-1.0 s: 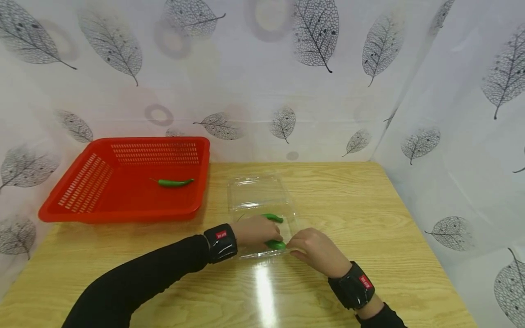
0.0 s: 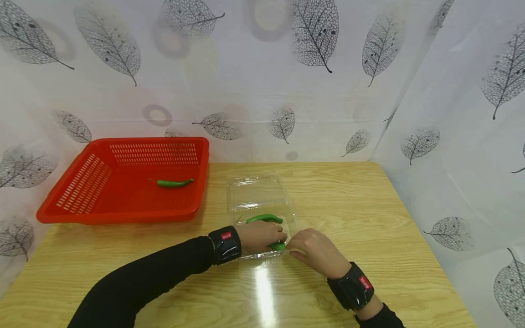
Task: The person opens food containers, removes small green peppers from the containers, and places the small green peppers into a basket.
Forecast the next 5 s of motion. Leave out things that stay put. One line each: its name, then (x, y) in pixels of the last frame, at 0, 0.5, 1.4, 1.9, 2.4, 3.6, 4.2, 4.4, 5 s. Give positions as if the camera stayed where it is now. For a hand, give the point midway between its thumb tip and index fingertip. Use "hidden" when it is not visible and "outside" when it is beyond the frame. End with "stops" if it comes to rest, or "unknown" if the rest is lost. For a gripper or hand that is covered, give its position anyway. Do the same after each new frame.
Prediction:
small green pepper: (273, 245) (274, 242) (281, 231) (275, 223) (250, 205) (160, 161) (138, 155) (137, 155) (140, 160)
left hand: (278, 249) (279, 247) (286, 235) (280, 227) (256, 209) (164, 165) (143, 158) (141, 160) (141, 162)

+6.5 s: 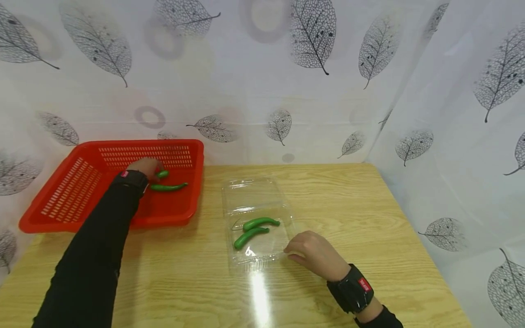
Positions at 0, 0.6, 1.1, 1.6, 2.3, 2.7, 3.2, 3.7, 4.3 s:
left hand: (161, 178) (160, 179) (160, 179) (159, 177) (157, 170) (166, 170) (187, 174) (231, 202) (250, 230)

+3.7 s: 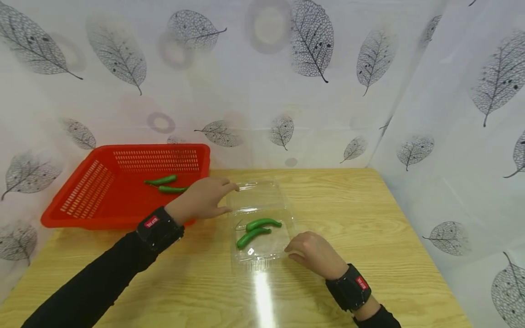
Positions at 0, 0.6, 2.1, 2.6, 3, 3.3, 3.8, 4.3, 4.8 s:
small green pepper: (252, 235) (252, 235) (261, 236) (263, 238) (263, 240) (263, 240) (264, 240) (262, 232) (256, 221)
left hand: (235, 201) (253, 229) (258, 241) (263, 240) (261, 240) (261, 241) (262, 241) (260, 235) (255, 223)

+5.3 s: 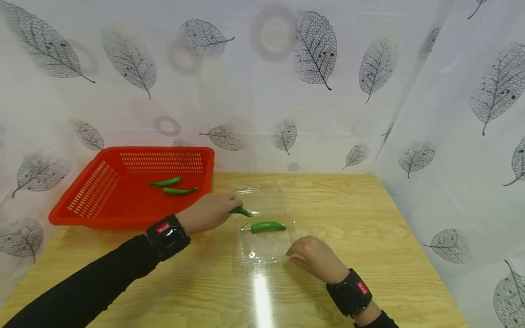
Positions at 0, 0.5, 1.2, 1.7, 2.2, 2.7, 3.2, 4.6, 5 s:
small green pepper: (237, 210) (192, 178) (166, 187) (174, 192) (176, 194) (175, 197) (175, 198) (168, 199) (168, 199)
left hand: (235, 214) (193, 186) (168, 193) (174, 198) (173, 199) (172, 202) (171, 204) (170, 200) (170, 195)

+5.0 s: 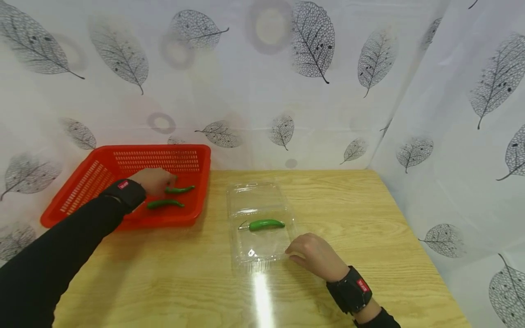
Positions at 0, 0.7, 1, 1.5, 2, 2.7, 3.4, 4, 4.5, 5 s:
left hand: (166, 194) (183, 181) (198, 185) (228, 204) (255, 222) (263, 223) (264, 220) (268, 225) (265, 229) (268, 230)

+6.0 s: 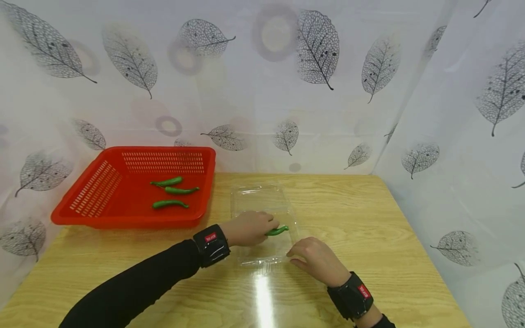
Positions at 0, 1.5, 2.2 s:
small green pepper: (273, 232) (196, 208) (156, 177)
left hand: (269, 234) (195, 213) (155, 184)

